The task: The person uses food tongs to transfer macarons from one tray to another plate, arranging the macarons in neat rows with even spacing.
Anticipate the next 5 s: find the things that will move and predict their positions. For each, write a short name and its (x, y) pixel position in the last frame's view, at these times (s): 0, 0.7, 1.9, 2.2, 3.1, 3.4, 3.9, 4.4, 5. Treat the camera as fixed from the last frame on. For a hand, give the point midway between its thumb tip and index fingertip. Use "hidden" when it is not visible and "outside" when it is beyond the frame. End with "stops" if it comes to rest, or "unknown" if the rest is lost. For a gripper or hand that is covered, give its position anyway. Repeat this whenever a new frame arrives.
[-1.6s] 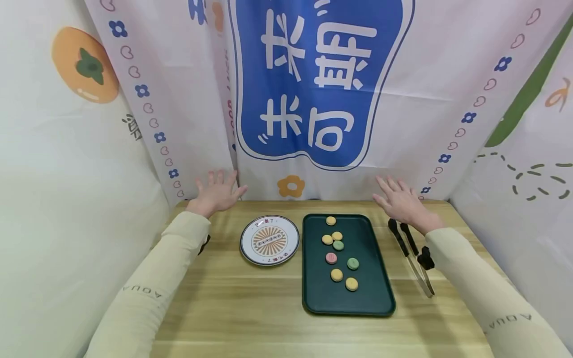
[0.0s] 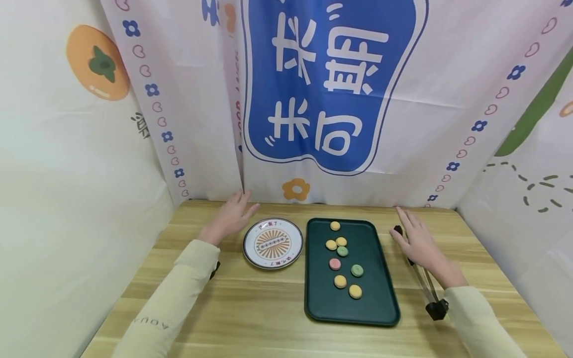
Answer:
black and metal food tongs: (419, 266) (419, 266) (417, 264) (417, 263) (424, 258) (426, 259) (414, 259) (409, 253) (402, 262)
left hand: (247, 197) (242, 220) (245, 238) stops
right hand: (385, 218) (394, 239) (412, 258) (415, 265) (422, 270) (422, 268) (410, 267) (407, 265) (402, 272)

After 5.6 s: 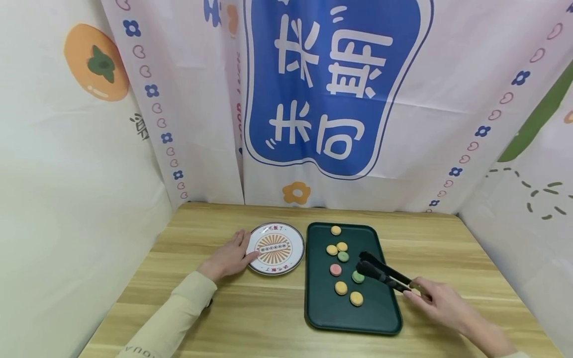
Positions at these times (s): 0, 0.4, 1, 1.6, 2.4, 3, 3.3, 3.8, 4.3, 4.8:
black and metal food tongs: (396, 281) (392, 288) (387, 298) (389, 298) (389, 300) (387, 305) (388, 305) (388, 306) (384, 298) (374, 290)
yellow macaron: (356, 298) (356, 298) (356, 298) (356, 298) (356, 298) (356, 298) (355, 298) (355, 298) (352, 289) (340, 280)
right hand: (399, 292) (398, 300) (395, 310) (396, 310) (397, 312) (396, 315) (396, 316) (395, 315) (392, 304) (379, 294)

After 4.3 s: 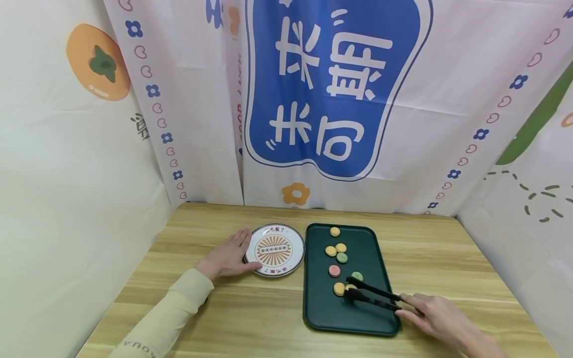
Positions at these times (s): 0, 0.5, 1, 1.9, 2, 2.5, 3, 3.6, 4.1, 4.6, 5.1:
black and metal food tongs: (383, 299) (373, 291) (361, 281) (347, 265) (344, 263) (332, 253) (324, 246) (317, 242) (310, 244) (307, 243) (304, 243)
yellow macaron: (351, 290) (339, 281) (328, 271) (313, 257) (312, 255) (302, 244) hidden hidden hidden (279, 236) (277, 237)
right hand: (390, 305) (378, 295) (364, 283) (347, 269) (345, 267) (332, 257) (323, 254) (316, 250) (306, 249) (303, 247) (300, 246)

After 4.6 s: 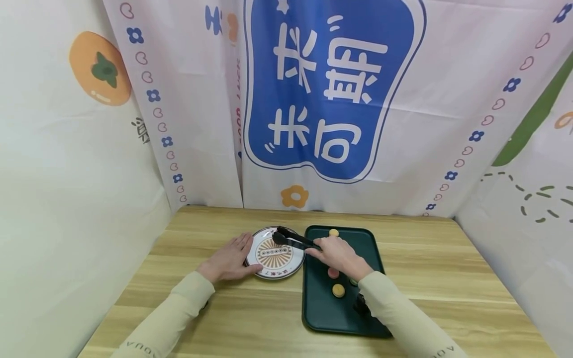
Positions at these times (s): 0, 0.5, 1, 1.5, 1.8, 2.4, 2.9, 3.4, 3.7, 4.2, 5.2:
black and metal food tongs: (306, 245) (303, 245) (302, 242) (308, 245) (316, 247) (321, 253) (330, 263) (337, 277) (345, 277) (357, 278) (367, 293)
right hand: (302, 249) (299, 247) (299, 246) (306, 251) (314, 254) (322, 259) (333, 269) (338, 281) (346, 284) (359, 283) (371, 298)

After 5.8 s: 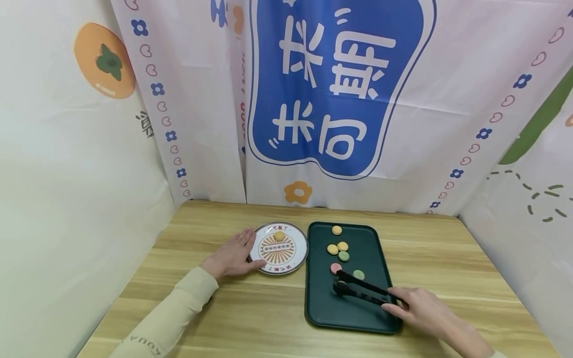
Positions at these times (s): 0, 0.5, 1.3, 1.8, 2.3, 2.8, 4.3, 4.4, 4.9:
black and metal food tongs: (372, 293) (371, 295) (371, 293) (363, 285) (351, 274) (340, 263) (317, 250) (315, 249) (308, 247)
yellow macaron: (340, 287) (340, 287) (339, 284) (330, 277) (319, 264) (308, 254) hidden hidden hidden
right hand: (377, 298) (376, 300) (375, 297) (366, 289) (353, 277) (341, 268) (318, 261) (316, 259) (306, 255)

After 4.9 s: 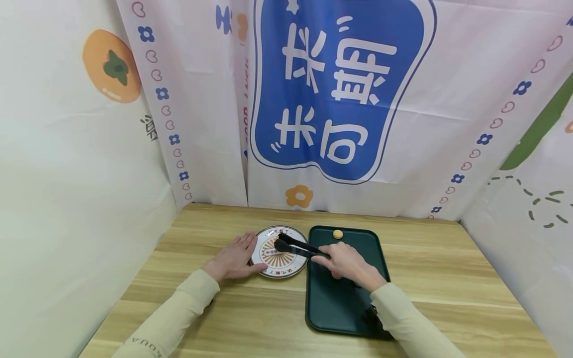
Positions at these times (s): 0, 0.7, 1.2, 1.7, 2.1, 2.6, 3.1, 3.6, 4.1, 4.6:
black and metal food tongs: (309, 251) (308, 252) (307, 251) (310, 250) (317, 249) (325, 249) (336, 251) (341, 254) (350, 260) (362, 270)
right hand: (307, 258) (305, 258) (305, 255) (308, 256) (314, 256) (324, 259) (336, 259) (341, 260) (350, 267) (363, 277)

